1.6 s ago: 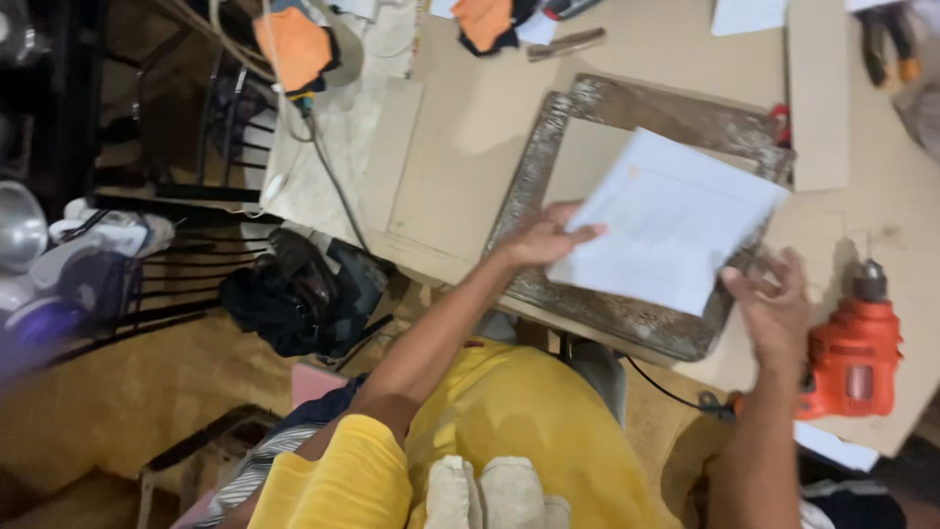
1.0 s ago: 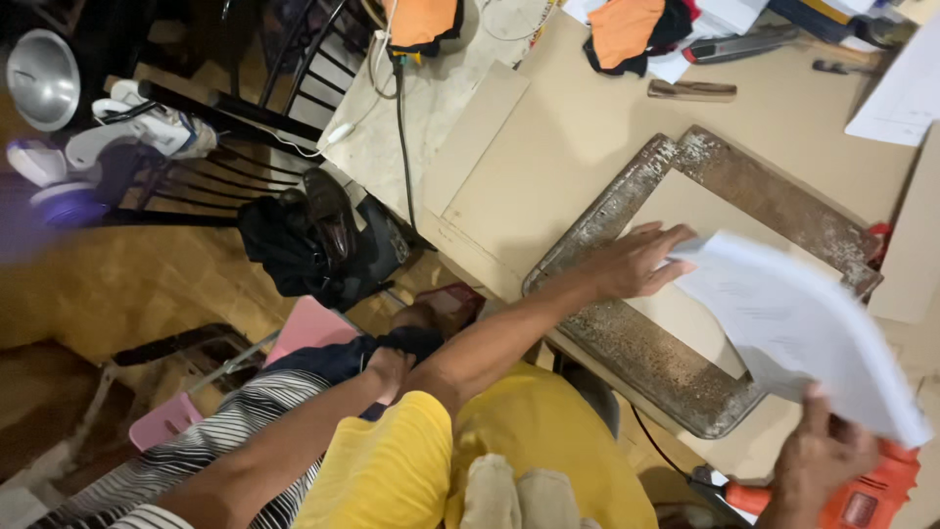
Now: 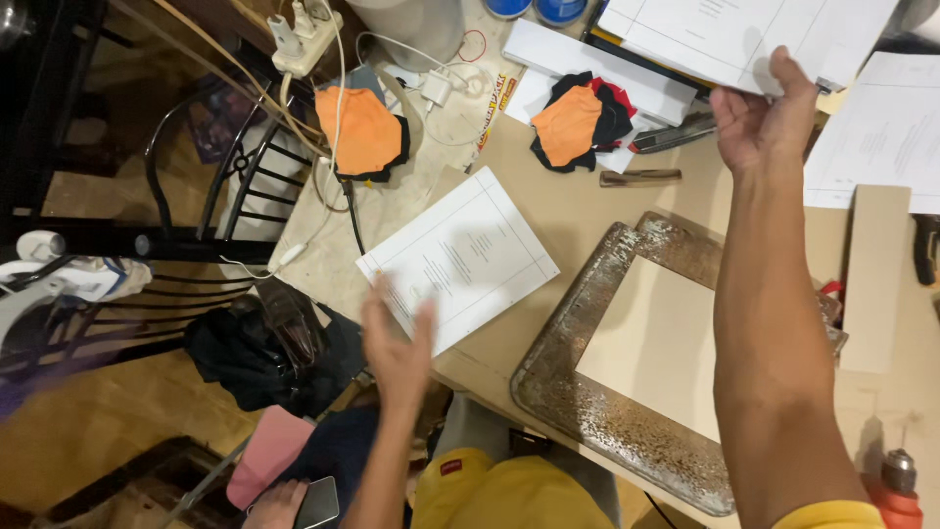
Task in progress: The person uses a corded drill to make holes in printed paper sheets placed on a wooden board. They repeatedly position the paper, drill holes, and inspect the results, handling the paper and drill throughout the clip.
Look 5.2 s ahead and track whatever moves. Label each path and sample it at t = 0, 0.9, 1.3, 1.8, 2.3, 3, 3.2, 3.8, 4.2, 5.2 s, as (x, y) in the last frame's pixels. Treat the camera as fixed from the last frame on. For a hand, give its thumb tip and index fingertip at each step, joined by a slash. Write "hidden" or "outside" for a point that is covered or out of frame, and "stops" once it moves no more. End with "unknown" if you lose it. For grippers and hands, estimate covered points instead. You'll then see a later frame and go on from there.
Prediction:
stack of printed white paper: (749, 32) (717, 333) (681, 380) (700, 445) (768, 413) (771, 405) (781, 412) (751, 396) (839, 419) (809, 434)
left hand: (425, 303)/(392, 277) (683, 391)/(614, 298) (637, 382)/(609, 372) (625, 402)/(631, 363) (663, 365)/(665, 331) (670, 357)/(672, 323) (673, 361)/(671, 338) (646, 347)/(644, 305) (713, 387)/(719, 346) (684, 363)/(685, 333)
right hand: (772, 53)/(768, 57) (745, 448)/(750, 420) (745, 448)/(713, 418) (753, 478)/(756, 437) (826, 448)/(853, 428) (821, 442)/(850, 428) (845, 454)/(860, 446) (758, 395)/(762, 389) (818, 438)/(827, 444) (828, 478)/(897, 417)

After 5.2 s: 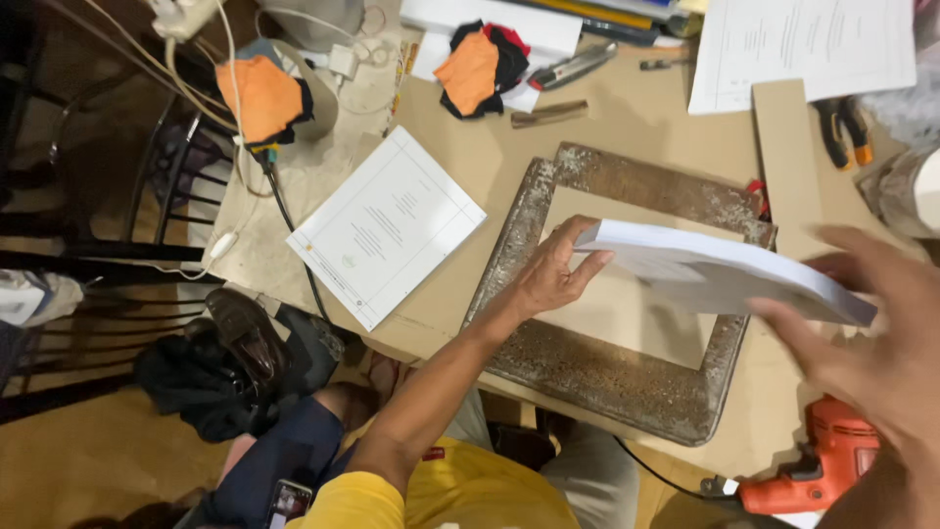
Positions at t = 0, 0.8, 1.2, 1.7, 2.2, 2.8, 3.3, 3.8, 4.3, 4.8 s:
stack of printed white paper: (720, 269) (725, 268) (701, 248) (690, 254) (688, 230) (734, 246) (742, 263) (625, 333) (642, 296) (644, 296)
left hand: (607, 255)/(605, 230) (607, 243)/(600, 222) (593, 231)/(585, 210) (587, 238)/(580, 226) (604, 242)/(610, 205) (630, 241)/(620, 200) (615, 237)/(589, 194) (617, 298)/(625, 281) (636, 266)/(641, 236) (635, 263)/(637, 251)
right hand: (751, 313)/(801, 229) (754, 299)/(772, 290) (716, 281)/(727, 271) (740, 293)/(774, 236) (747, 265)/(761, 259) (740, 268)/(809, 259) (725, 273)/(786, 276) (597, 389)/(590, 392) (585, 412)/(584, 401) (581, 390)/(587, 374)

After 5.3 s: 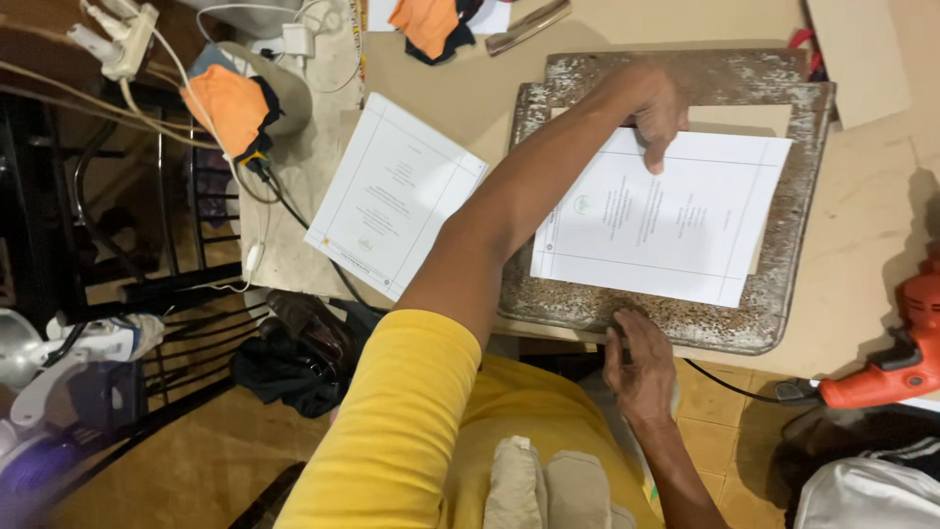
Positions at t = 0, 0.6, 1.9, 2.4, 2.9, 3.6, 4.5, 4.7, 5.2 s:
stack of printed white paper: (656, 215) (659, 213) (648, 223) (643, 197) (650, 174) (653, 157) (653, 162) stops
left hand: (655, 177)/(682, 127) (655, 175)/(668, 143) (631, 139)/(634, 107) (552, 176)/(525, 145) (552, 147)/(544, 103) (561, 131)/(565, 114) (561, 141)/(557, 107) (558, 139)/(558, 114) (560, 128)/(559, 114)
right hand: (614, 332)/(618, 315) (663, 335)/(669, 316) (731, 317)/(734, 297) (777, 260)/(786, 254) (752, 209)/(787, 191) (772, 158)/(788, 122) (781, 158)/(784, 132) (779, 155)/(782, 133) (782, 167)/(782, 143)

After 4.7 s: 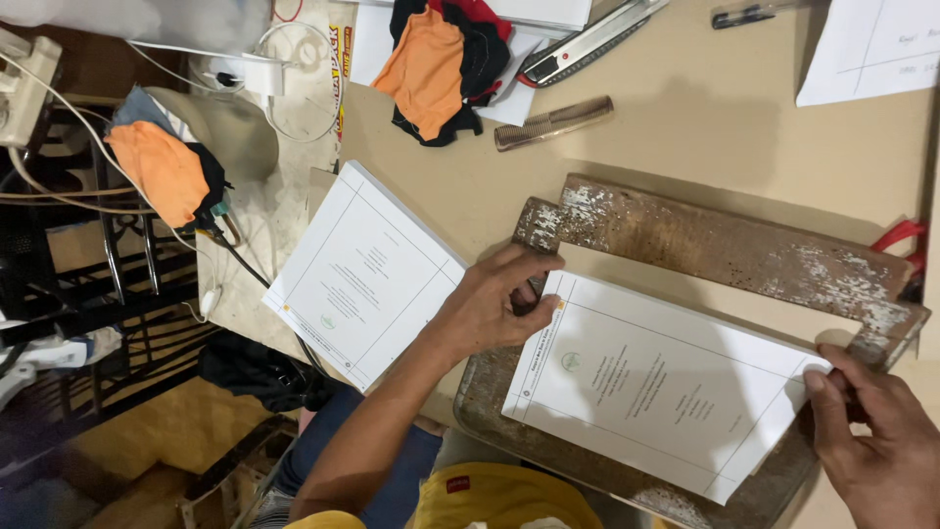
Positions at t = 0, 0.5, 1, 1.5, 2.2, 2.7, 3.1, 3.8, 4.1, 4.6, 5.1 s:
stack of printed white paper: (658, 382) (658, 382) (662, 383) (641, 410) outside outside (773, 502) (763, 465) (735, 499) (845, 501) (797, 448)
left hand: (556, 300)/(563, 267) (561, 289)/(564, 270) (537, 326)/(525, 290) (540, 413)/(527, 391) outside/(516, 422) (595, 457)/(581, 403) (597, 430)/(587, 397) (586, 362)/(569, 345) (585, 369)/(595, 343) (647, 419)/(658, 334) (622, 379)/(627, 337)
right hand: (819, 377)/(832, 346) (818, 378)/(828, 344) (823, 378)/(830, 348) (807, 394)/(816, 356) outside outside/(933, 489) (892, 490)/(938, 471) (873, 481)/outside (737, 469)/(728, 437) (844, 439)/(929, 419) (808, 403)/(862, 375)

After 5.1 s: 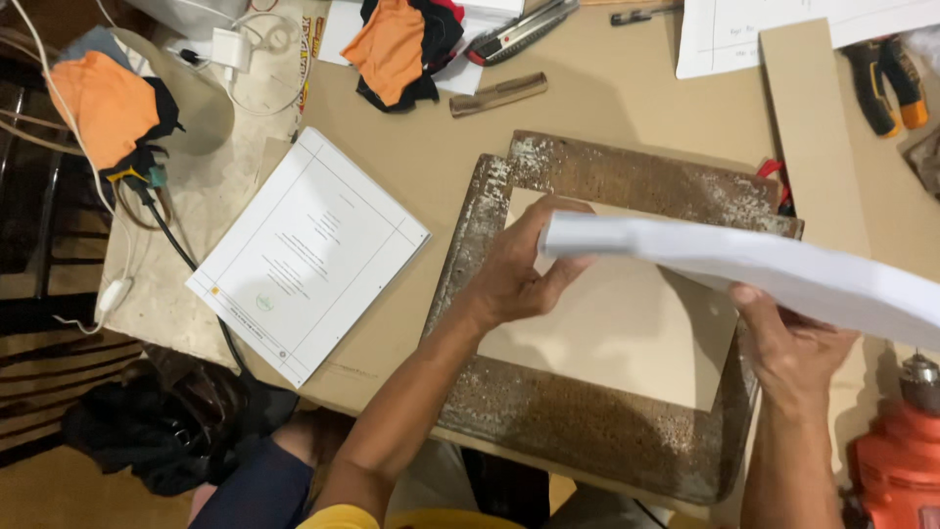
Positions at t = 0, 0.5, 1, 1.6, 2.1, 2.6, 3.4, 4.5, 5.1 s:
stack of printed white paper: (749, 267) (802, 300) (563, 380) (616, 328) (615, 325) (625, 329) (617, 329) (624, 334) (624, 334)
left hand: (587, 257)/(586, 217) (619, 266)/(628, 218) (578, 332)/(584, 295) (641, 290)/(627, 272) (615, 285)/(620, 261) (622, 290)/(621, 278) (643, 297)/(637, 283) (502, 190)/(502, 200) (517, 251)/(514, 207)
right hand: (746, 285)/(781, 256) (776, 339)/(893, 321) (557, 451)/(543, 444) (568, 467)/(575, 449) (612, 444)/(664, 427) (615, 445)/(652, 422) (602, 418)/(655, 394) (599, 424)/(648, 396) (693, 399)/(682, 404)

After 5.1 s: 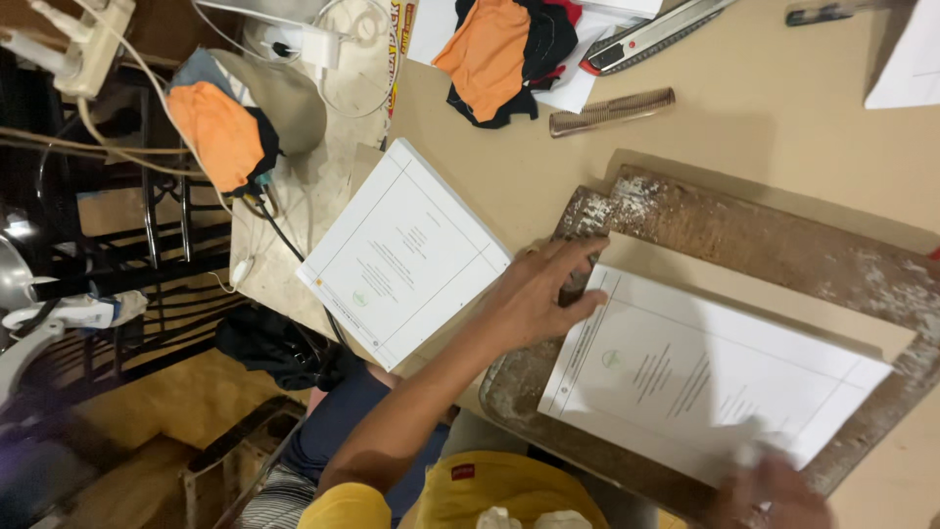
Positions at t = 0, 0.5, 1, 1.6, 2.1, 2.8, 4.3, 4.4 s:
left hand: (603, 297)/(607, 243) (597, 290)/(611, 256) (603, 273)/(614, 261) (608, 285)/(621, 259) (608, 280)/(618, 265) (586, 339)/(589, 315) (581, 357)/(586, 340) (582, 360)/(587, 344)
right hand: (765, 453)/(751, 454) (889, 410)/(866, 412) (870, 383)/(892, 358) (868, 395)/(892, 359) (864, 385)/(876, 360) (883, 373)/(879, 360) outside outside

